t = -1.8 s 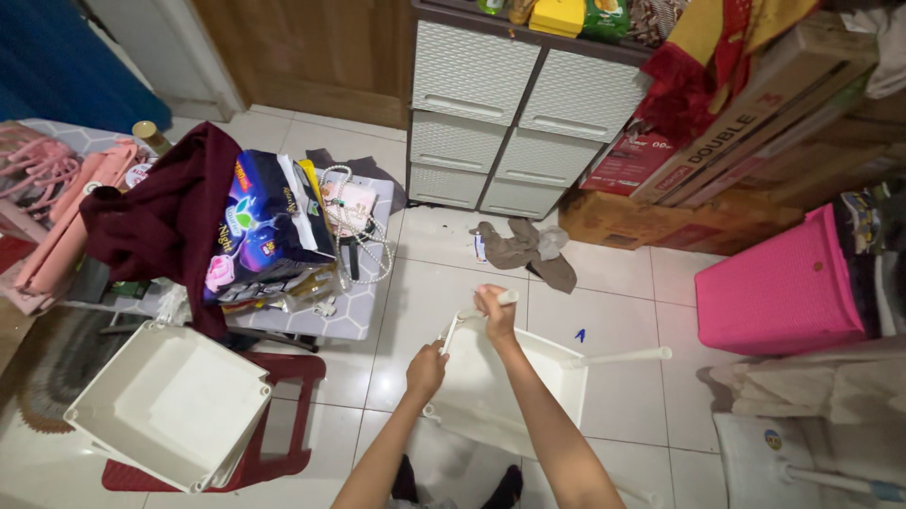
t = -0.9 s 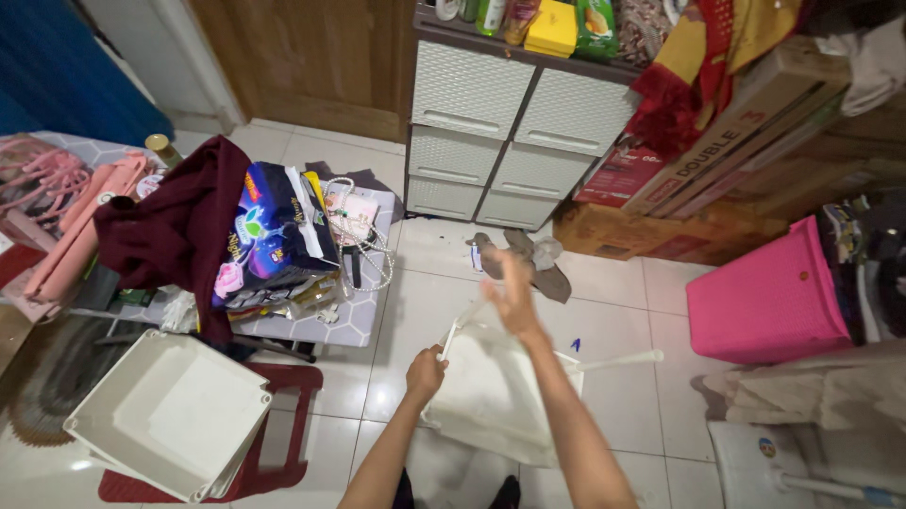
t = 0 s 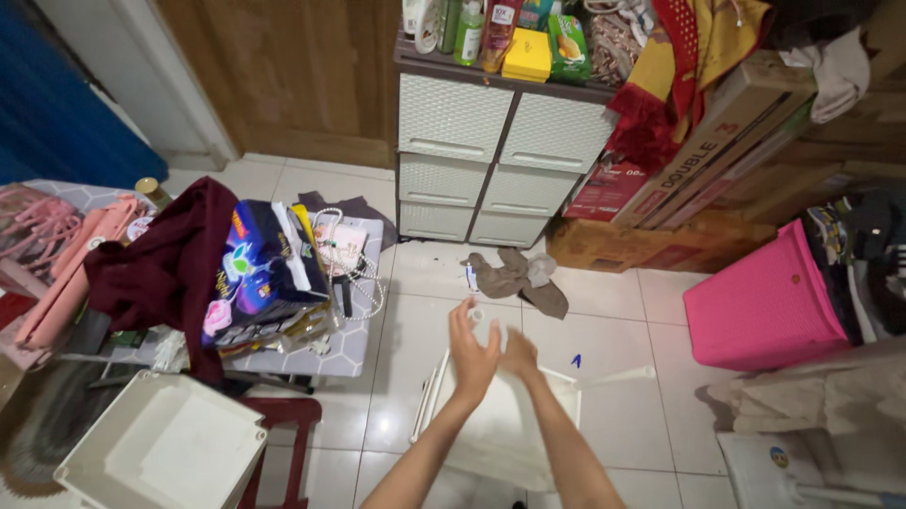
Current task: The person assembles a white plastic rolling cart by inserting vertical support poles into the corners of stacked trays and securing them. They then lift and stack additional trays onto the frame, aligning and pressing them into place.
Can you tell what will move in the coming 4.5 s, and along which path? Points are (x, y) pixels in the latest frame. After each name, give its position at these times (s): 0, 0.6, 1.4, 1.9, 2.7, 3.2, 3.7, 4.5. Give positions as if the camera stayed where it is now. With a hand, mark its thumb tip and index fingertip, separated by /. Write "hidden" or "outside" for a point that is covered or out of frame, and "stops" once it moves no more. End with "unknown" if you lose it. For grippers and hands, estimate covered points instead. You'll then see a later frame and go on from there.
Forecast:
white support pole: (470, 322) (481, 310) (473, 317) (474, 319) (481, 331) (478, 337) (474, 344) (474, 344)
left hand: (492, 327)/(471, 304) (496, 318)/(475, 321) (484, 299)/(483, 320) (484, 303)/(480, 323) (499, 325)/(485, 327) (520, 284)/(502, 250) (418, 295)/(414, 277) (380, 404)/(378, 376)
right hand: (484, 348)/(506, 324) (498, 374)/(502, 350) (493, 380)/(499, 353) (493, 382)/(497, 353) (521, 348)/(527, 325) (596, 321)/(603, 301) (538, 328)/(524, 285) (462, 341)/(438, 301)

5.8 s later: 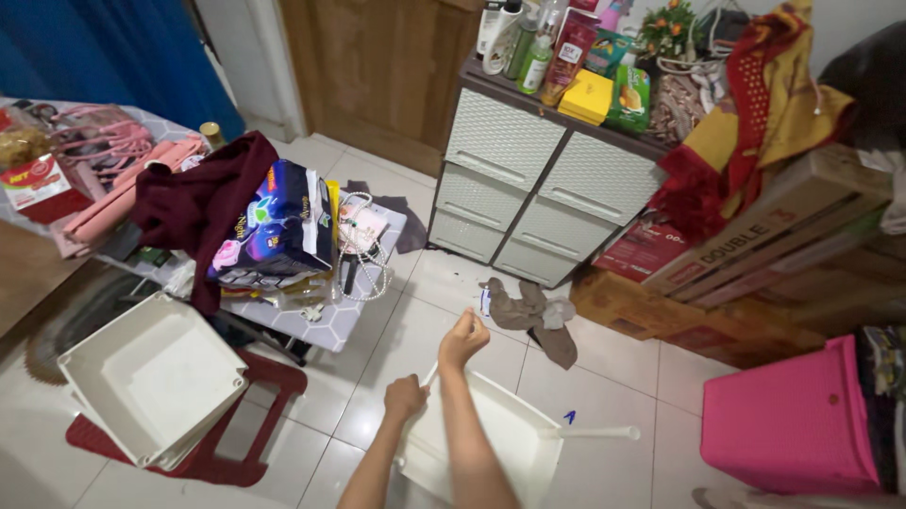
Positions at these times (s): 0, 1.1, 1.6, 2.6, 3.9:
white plastic rolling cart: (488, 441) (481, 439) (493, 438) (485, 399) (481, 396)
white support pole: (450, 353) (458, 340) (460, 342) (441, 296) (435, 288)
left hand: (432, 388)/(416, 386) (432, 387)/(419, 390) (456, 357)/(436, 333) (460, 283)/(449, 300) (400, 423)/(397, 400)
right hand: (466, 309)/(457, 329) (452, 306)/(457, 338) (493, 328)/(486, 326) (494, 361)/(504, 348) (463, 424)/(454, 417)

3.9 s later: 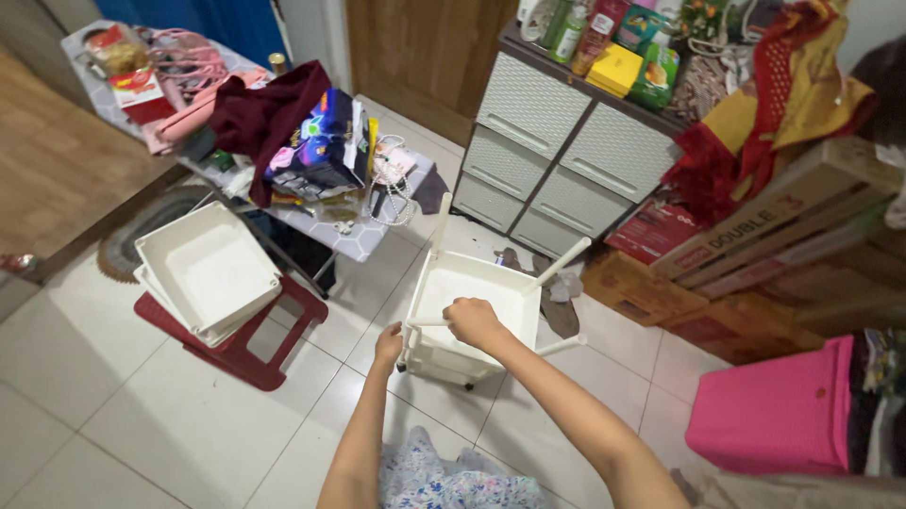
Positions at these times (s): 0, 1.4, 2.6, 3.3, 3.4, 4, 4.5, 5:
white plastic rolling cart: (474, 314) (467, 300) (467, 300) (479, 298) (482, 296) (483, 288) (487, 284) (486, 281)
white support pole: (432, 322) (424, 298) (419, 296) (420, 299) (422, 297) (423, 289) (434, 286) (439, 285)
left hand: (402, 332)/(402, 314) (432, 299)/(429, 308) (427, 290)/(429, 288) (431, 265)/(426, 287) (432, 263)/(426, 287) (438, 265)/(430, 283) (447, 260)/(439, 277) (454, 255)/(442, 273)
right hand: (454, 326)/(448, 320) (419, 296)/(409, 274) (421, 289)/(418, 282) (447, 344)/(474, 327) (449, 342)/(473, 324) (453, 348)/(467, 313) (457, 355)/(469, 312) (456, 354)/(470, 312)

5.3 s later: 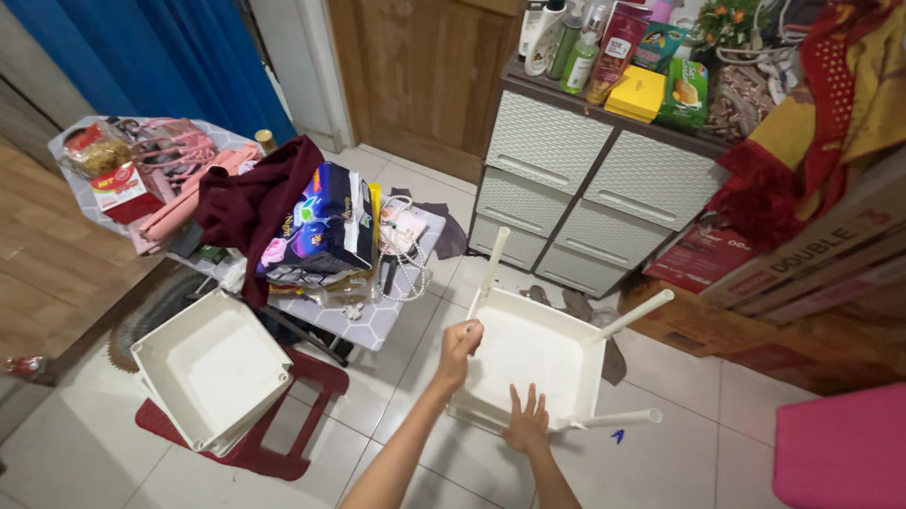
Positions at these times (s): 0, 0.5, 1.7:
white support pole: (462, 353) (454, 383) (458, 369)
left hand: (478, 327)/(468, 348) (500, 297)/(492, 279) (477, 326)/(467, 349)

